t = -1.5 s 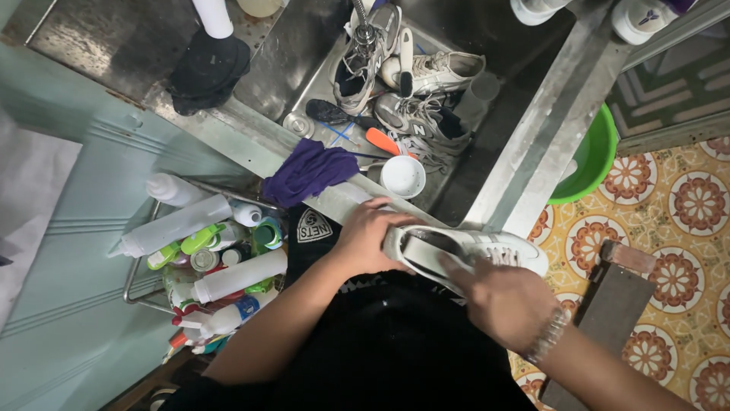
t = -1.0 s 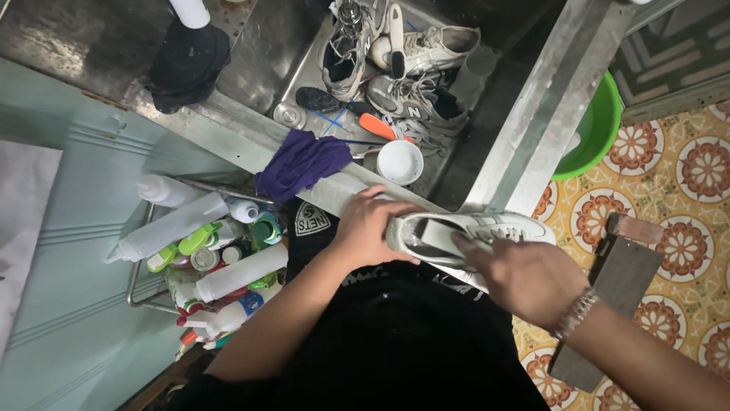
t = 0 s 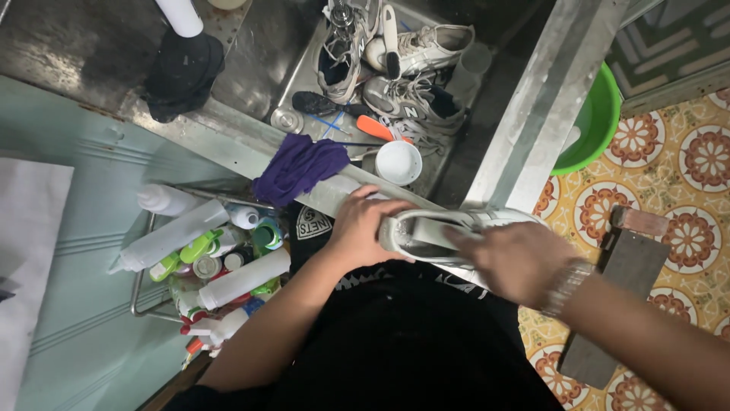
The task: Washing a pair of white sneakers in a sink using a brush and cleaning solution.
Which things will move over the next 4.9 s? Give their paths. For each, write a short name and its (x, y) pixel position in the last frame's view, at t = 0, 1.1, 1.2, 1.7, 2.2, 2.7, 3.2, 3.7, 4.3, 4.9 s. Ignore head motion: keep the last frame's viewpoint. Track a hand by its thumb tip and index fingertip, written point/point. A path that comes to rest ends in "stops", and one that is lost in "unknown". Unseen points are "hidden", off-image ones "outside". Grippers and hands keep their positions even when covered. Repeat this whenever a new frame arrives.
white lace-up sneaker: (465, 232) (469, 227) (471, 225) (472, 217) (477, 207) (476, 201) (472, 210) (474, 224) (477, 217) (476, 229)
white scrub brush with blue bristles: (443, 235) (427, 241) (450, 235) (448, 229) (434, 237) (448, 213) (425, 226) (449, 234) (434, 224) (456, 231)
left hand: (412, 260)/(413, 208) (411, 253)/(412, 205) (417, 257)/(411, 203) (424, 247)/(417, 204) (432, 239)/(420, 207) (438, 244)/(420, 205) (424, 255)/(419, 206) (420, 264)/(420, 210) (428, 262)/(423, 207) (427, 264)/(422, 209)
right hand: (484, 263)/(444, 227) (457, 253)/(428, 228) (476, 256)/(449, 234) (467, 257)/(441, 227) (457, 266)/(441, 239) (467, 258)/(452, 234) (466, 248)/(416, 215) (492, 262)/(441, 223) (474, 255)/(432, 217) (492, 259)/(450, 222)

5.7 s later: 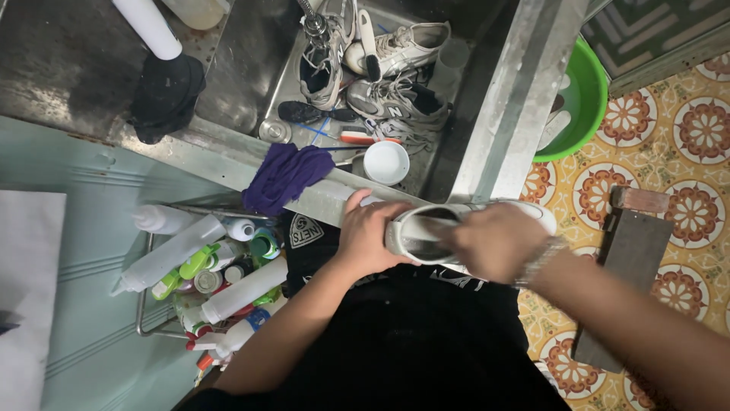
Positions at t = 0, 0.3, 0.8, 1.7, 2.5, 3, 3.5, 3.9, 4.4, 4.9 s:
white lace-up sneaker: (465, 223) (464, 227) (468, 221) (464, 231) (468, 232) (472, 223) (471, 221) (475, 209) (476, 211) (476, 215)
white scrub brush with blue bristles: (427, 229) (441, 232) (419, 229) (451, 237) (450, 237) (433, 230) (420, 236) (426, 237) (450, 229) (422, 238)
left hand: (419, 261)/(412, 210) (420, 263)/(411, 210) (417, 262)/(412, 207) (419, 264)/(412, 209) (423, 266)/(416, 210) (427, 260)/(413, 208) (422, 253)/(411, 209) (429, 243)/(412, 206) (436, 257)/(413, 210) (426, 248)/(412, 205)
right hand: (455, 254)/(420, 225) (465, 255)/(432, 222) (458, 255)/(417, 227) (478, 258)/(447, 237) (477, 265)/(444, 233) (453, 256)/(420, 222) (444, 259)/(414, 226) (443, 263)/(421, 228) (465, 259)/(436, 223) (456, 262)/(427, 223)

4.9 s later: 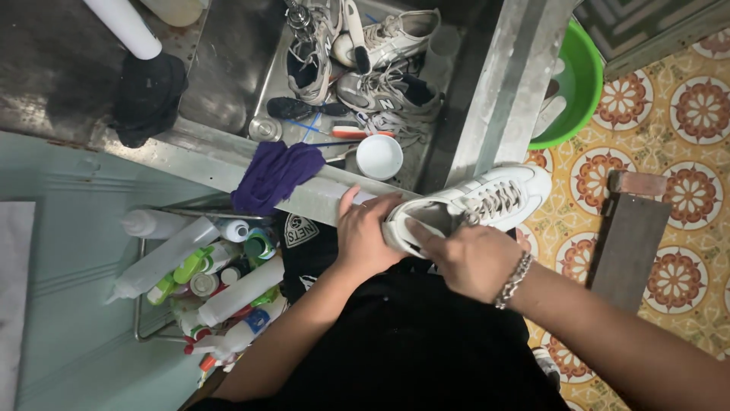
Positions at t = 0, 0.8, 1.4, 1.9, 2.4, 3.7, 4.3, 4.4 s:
white lace-up sneaker: (468, 207) (467, 215) (466, 219) (466, 213) (466, 215) (443, 210) (404, 80) (403, 53)
white scrub brush with blue bristles: (415, 232) (428, 238) (414, 242) (425, 225) (411, 239) (553, 198) (483, 54) (477, 27)
left hand: (419, 242)/(403, 199) (420, 259)/(403, 207) (419, 251)/(405, 208) (422, 255)/(404, 204) (418, 251)/(403, 202) (422, 260)/(399, 210) (389, 161)/(360, 115) (353, 112)/(321, 64)
right hand: (450, 255)/(419, 216) (457, 254)/(420, 221) (459, 256)/(415, 227) (458, 253)/(416, 219) (456, 260)/(416, 230) (537, 213)/(534, 226) (437, 65)/(441, 61) (431, 37)/(434, 31)

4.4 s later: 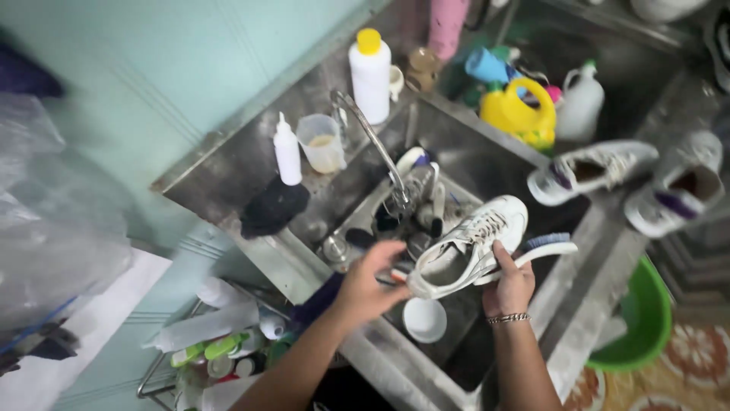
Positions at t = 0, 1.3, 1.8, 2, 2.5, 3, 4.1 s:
white lace-up sneaker: (468, 245) (456, 225) (450, 239) (446, 244) (438, 249) (448, 241) (451, 229)
white scrub brush with blue bristles: (536, 252) (512, 226) (503, 233) (495, 232) (488, 231) (501, 228) (505, 220)
flexible metal faucet with spray head: (373, 138) (384, 148) (396, 138) (395, 143) stops
left hand: (416, 290)/(402, 245) (394, 178)/(422, 189) (425, 185)/(432, 178) (426, 194)/(430, 183) stops
right hand: (495, 245)/(498, 240) (477, 223)/(486, 221) (470, 232)/(478, 227) (462, 236)/(466, 231) (456, 237)/(458, 233) (466, 231)/(470, 229) (468, 224)/(475, 218)

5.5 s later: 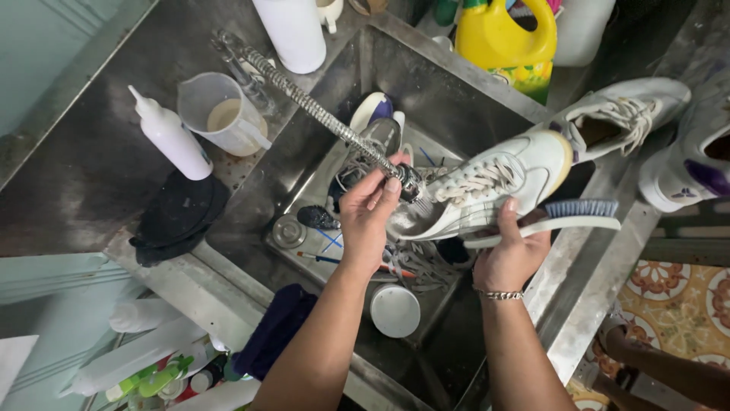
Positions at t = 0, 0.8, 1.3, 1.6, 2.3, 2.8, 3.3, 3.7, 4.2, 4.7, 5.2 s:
white lace-up sneaker: (481, 188) (492, 189) (490, 191) (491, 191) (473, 205) (466, 211) (471, 209) (487, 206) (502, 202) (454, 212) (462, 192)
white scrub brush with blue bristles: (557, 223) (568, 232) (566, 232) (569, 234) (549, 243) (537, 246) (542, 249) (560, 257) (580, 274) (521, 305) (556, 237)
flexible metal faucet with spray head: (328, 121) (321, 118) (326, 118) (323, 117) (321, 118) (323, 121) (323, 121) (323, 123) (299, 123) stops
left hand: (396, 183)/(399, 158) (391, 184)/(396, 159) (393, 184)/(398, 157) (393, 184)/(398, 157) (390, 187)/(395, 160) (389, 188)/(395, 158) (389, 186)/(395, 156) (385, 184)/(390, 157) (357, 183)/(373, 162) (380, 187)/(388, 188) (296, 157)/(310, 159)
right hand: (508, 202)/(513, 203) (527, 204)/(531, 199) (526, 206)/(532, 198) (528, 206)/(532, 201) (516, 217)/(519, 226) (509, 220)/(500, 222) (513, 220)/(504, 221) (525, 223)/(525, 224) (525, 227)/(546, 223) (480, 238)/(497, 258) (503, 201)/(511, 217)

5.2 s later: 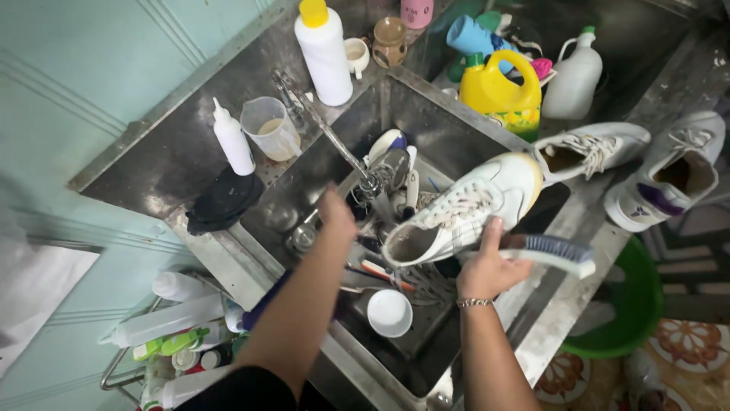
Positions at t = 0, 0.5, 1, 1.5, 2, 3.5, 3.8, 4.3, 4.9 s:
white lace-up sneaker: (462, 211) (470, 216) (468, 216) (451, 248) (436, 312) (323, 337) (311, 330) (318, 330) (405, 396)
white scrub brush with blue bristles: (541, 255) (545, 250) (543, 246) (529, 274) (508, 341) (424, 283) (401, 321) (408, 352) outside
flexible metal faucet with spray head: (331, 135) (332, 134) (340, 156) stops
left hand: (329, 182)/(340, 186) (336, 131)/(330, 111) (309, 106)/(325, 104) (398, 301)/(400, 281) (400, 373)/(391, 337) (305, 402)/(276, 393) (299, 401)/(266, 402) (284, 402)/(282, 374) outside/(365, 382)
right hand: (496, 221)/(503, 236) (508, 224)/(511, 243) (506, 220)/(510, 239) (488, 250)/(496, 271) (468, 314)/(477, 332) (425, 302)/(435, 285) (404, 330)/(405, 320) (406, 317)/(408, 305) outside

